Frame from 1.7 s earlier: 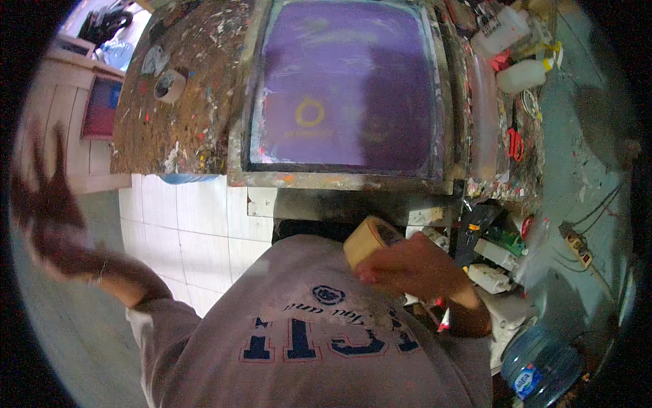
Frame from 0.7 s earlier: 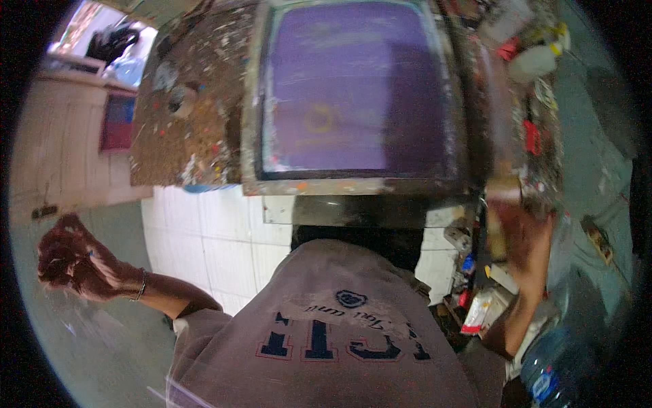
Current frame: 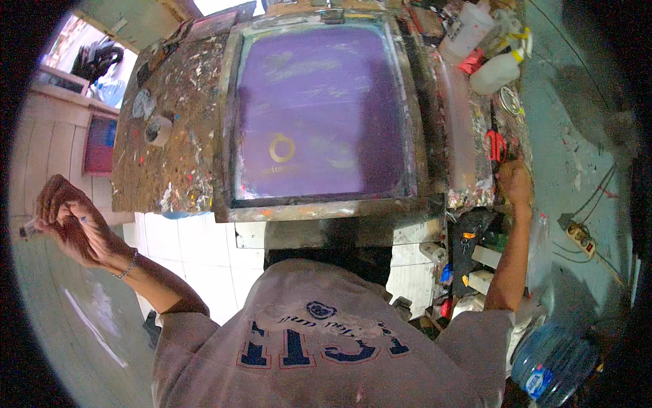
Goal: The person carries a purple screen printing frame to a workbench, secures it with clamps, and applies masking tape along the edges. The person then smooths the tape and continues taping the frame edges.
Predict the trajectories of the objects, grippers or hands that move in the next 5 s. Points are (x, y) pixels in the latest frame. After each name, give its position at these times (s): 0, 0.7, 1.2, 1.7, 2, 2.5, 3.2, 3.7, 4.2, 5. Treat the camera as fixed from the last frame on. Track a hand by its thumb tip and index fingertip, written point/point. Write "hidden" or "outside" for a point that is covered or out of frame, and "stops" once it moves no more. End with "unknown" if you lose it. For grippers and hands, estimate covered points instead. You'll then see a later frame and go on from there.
strip of clear tape: (107, 342) (90, 308) (285, 153) (287, 154) (288, 156) (284, 165) (284, 158) (285, 155) (287, 157) (288, 146)
left hand: (43, 228)/(45, 215) (38, 172)/(46, 143) (249, 74)/(252, 76) (266, 86)/(264, 84) (269, 90)/(261, 83) (284, 132)/(242, 103) (295, 191)/(270, 133) (304, 188)/(288, 133) (306, 191)/(296, 137) (288, 108)/(253, 68)
right hand: (505, 171)/(520, 149) (378, 374)/(391, 343) (296, 270)/(303, 227) (305, 255)/(304, 223) (307, 251)/(303, 222) (295, 255)/(298, 217) (255, 265)/(257, 229) (268, 260)/(265, 232) (281, 248)/(276, 228) (318, 236)/(311, 226)

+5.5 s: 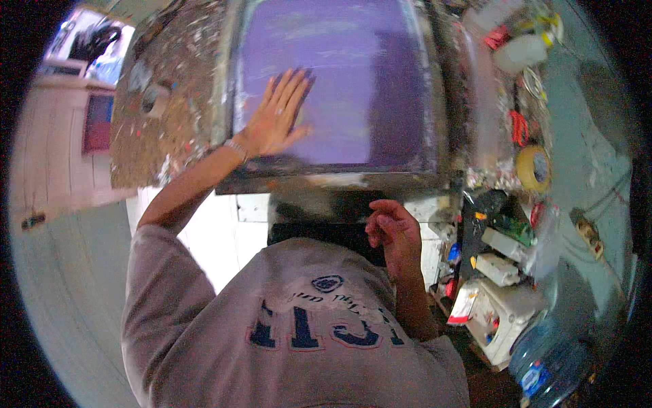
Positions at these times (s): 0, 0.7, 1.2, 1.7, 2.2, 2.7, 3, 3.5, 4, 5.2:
yellowish roll of clear packing tape: (534, 168) (534, 168) (526, 171) (491, 242) (385, 263) (383, 251) (408, 250) (478, 308) (491, 258) (535, 167)
strip of clear tape: hidden hidden hidden hidden hidden (204, 124) (252, 246) (86, 342) (96, 300) (236, 293)
left hand: (312, 125)/(307, 80) (304, 166)/(321, 124) (338, 195)/(348, 161) (461, 273)/(481, 215) (383, 245)/(391, 233) (104, 34)/(135, 12) unknown
right hand: (379, 215)/(372, 205) (502, 192)/(504, 181) (526, 148)/(530, 139) (507, 253)/(509, 246) (389, 251)/(402, 221) (371, 275)/(378, 224) (391, 261)/(385, 232) (407, 346)/(394, 319) (475, 266)/(464, 245) (475, 337)/(529, 296)

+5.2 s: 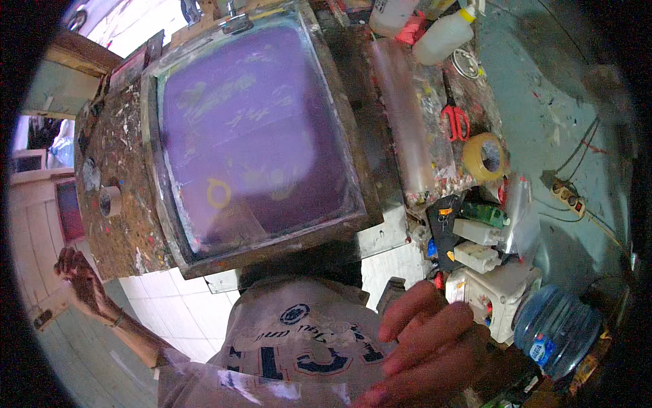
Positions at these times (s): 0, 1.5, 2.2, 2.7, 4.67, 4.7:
strip of clear tape: (209, 377) (59, 216) (247, 129) (245, 128) (250, 131) (251, 132)
right hand: outside/(375, 407) (199, 157)/(197, 151) (350, 96)/(355, 98) (342, 96)/(346, 83) (329, 99)/(341, 97) (329, 100)/(341, 98)

